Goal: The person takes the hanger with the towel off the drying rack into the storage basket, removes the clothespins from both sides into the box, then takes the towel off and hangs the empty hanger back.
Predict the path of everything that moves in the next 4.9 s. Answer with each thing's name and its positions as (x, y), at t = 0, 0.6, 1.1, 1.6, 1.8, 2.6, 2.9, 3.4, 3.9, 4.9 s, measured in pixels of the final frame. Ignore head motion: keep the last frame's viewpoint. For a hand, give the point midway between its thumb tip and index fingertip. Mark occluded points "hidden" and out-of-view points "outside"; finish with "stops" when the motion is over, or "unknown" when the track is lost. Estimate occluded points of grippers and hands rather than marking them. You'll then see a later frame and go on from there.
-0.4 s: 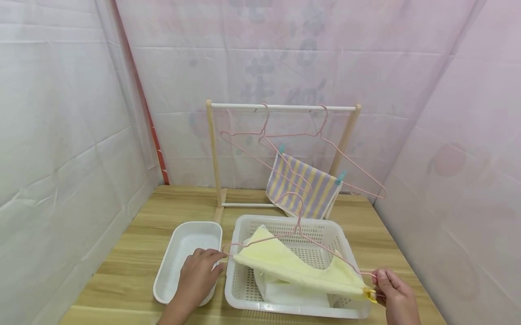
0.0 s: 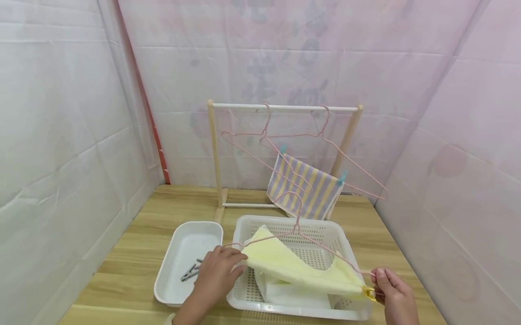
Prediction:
pale yellow towel: (294, 268) (296, 270) (312, 275) (276, 256) (275, 256) (285, 263) stops
yellow clothespin: (369, 292) (368, 291) (367, 291) (367, 291) (366, 291) (363, 289) (363, 290) (363, 291) (363, 293) (355, 286)
left hand: (253, 268) (295, 269) (321, 275) (340, 279) (346, 283) (374, 298) (378, 297) (378, 295) (379, 296) (368, 289)
right hand: (385, 278) (384, 278) (384, 277) (383, 278) (383, 278) (379, 275) (377, 275) stops

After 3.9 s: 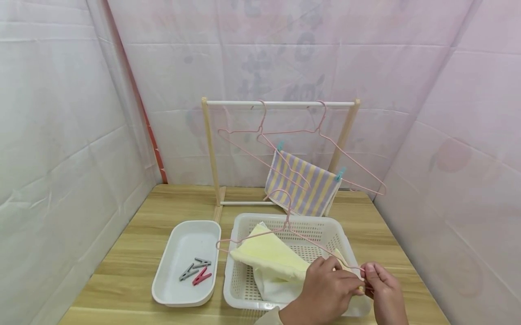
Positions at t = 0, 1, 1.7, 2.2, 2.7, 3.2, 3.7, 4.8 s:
pale yellow towel: (285, 262) (283, 261) (276, 256) (318, 278) (301, 273) (293, 269) stops
yellow clothespin: (361, 290) (353, 283) (340, 276) (316, 264) (292, 253) (269, 242) (236, 239) (201, 249)
left hand: (377, 292) (366, 286) (355, 277) (336, 265) (308, 254) (278, 242) (242, 240) (209, 249)

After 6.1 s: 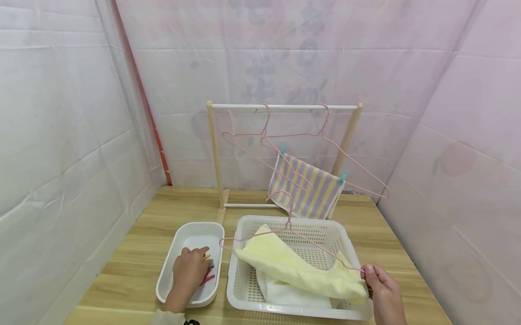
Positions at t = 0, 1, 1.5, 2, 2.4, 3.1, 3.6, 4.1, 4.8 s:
pink wire hanger: (288, 229) (287, 228) (287, 225) (288, 219) (288, 216) (286, 213) (285, 211) (287, 210) (292, 200)
pale yellow towel: (297, 270) (297, 269) (298, 269) (300, 269) (300, 269) (302, 267) (301, 266) (299, 265) (294, 258)
left hand: (216, 259) (227, 241) (263, 240) (277, 235) (293, 247) (302, 263) (299, 263) (302, 277) (300, 294)
right hand: (375, 275) (373, 272) (373, 268) (374, 267) (372, 264) (369, 262) (369, 260) (371, 258) (368, 254)

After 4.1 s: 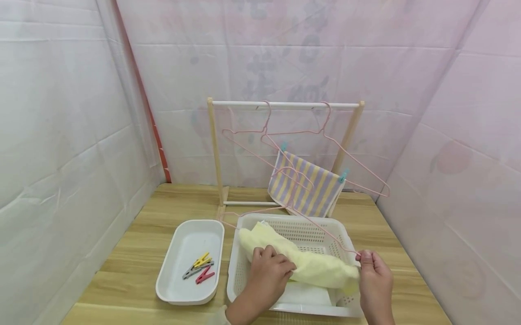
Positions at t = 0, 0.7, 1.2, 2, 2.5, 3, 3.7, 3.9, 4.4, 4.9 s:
pink wire hanger: (287, 208) (293, 198) (296, 194) (297, 194) (295, 195) (296, 189) (294, 186) (291, 182) (283, 172) (280, 164)
pale yellow towel: (300, 263) (295, 256) (296, 260) (309, 271) (309, 271) (308, 270) (303, 275) (301, 275) (289, 269) (289, 269)
left hand: (303, 275) (300, 292) (298, 287) (324, 251) (324, 254) (314, 273) (306, 280) (304, 277) (290, 264) (245, 204)
right hand: (371, 257) (369, 252) (368, 251) (368, 251) (367, 251) (369, 248) (369, 240) (367, 234) (361, 220) (355, 209)

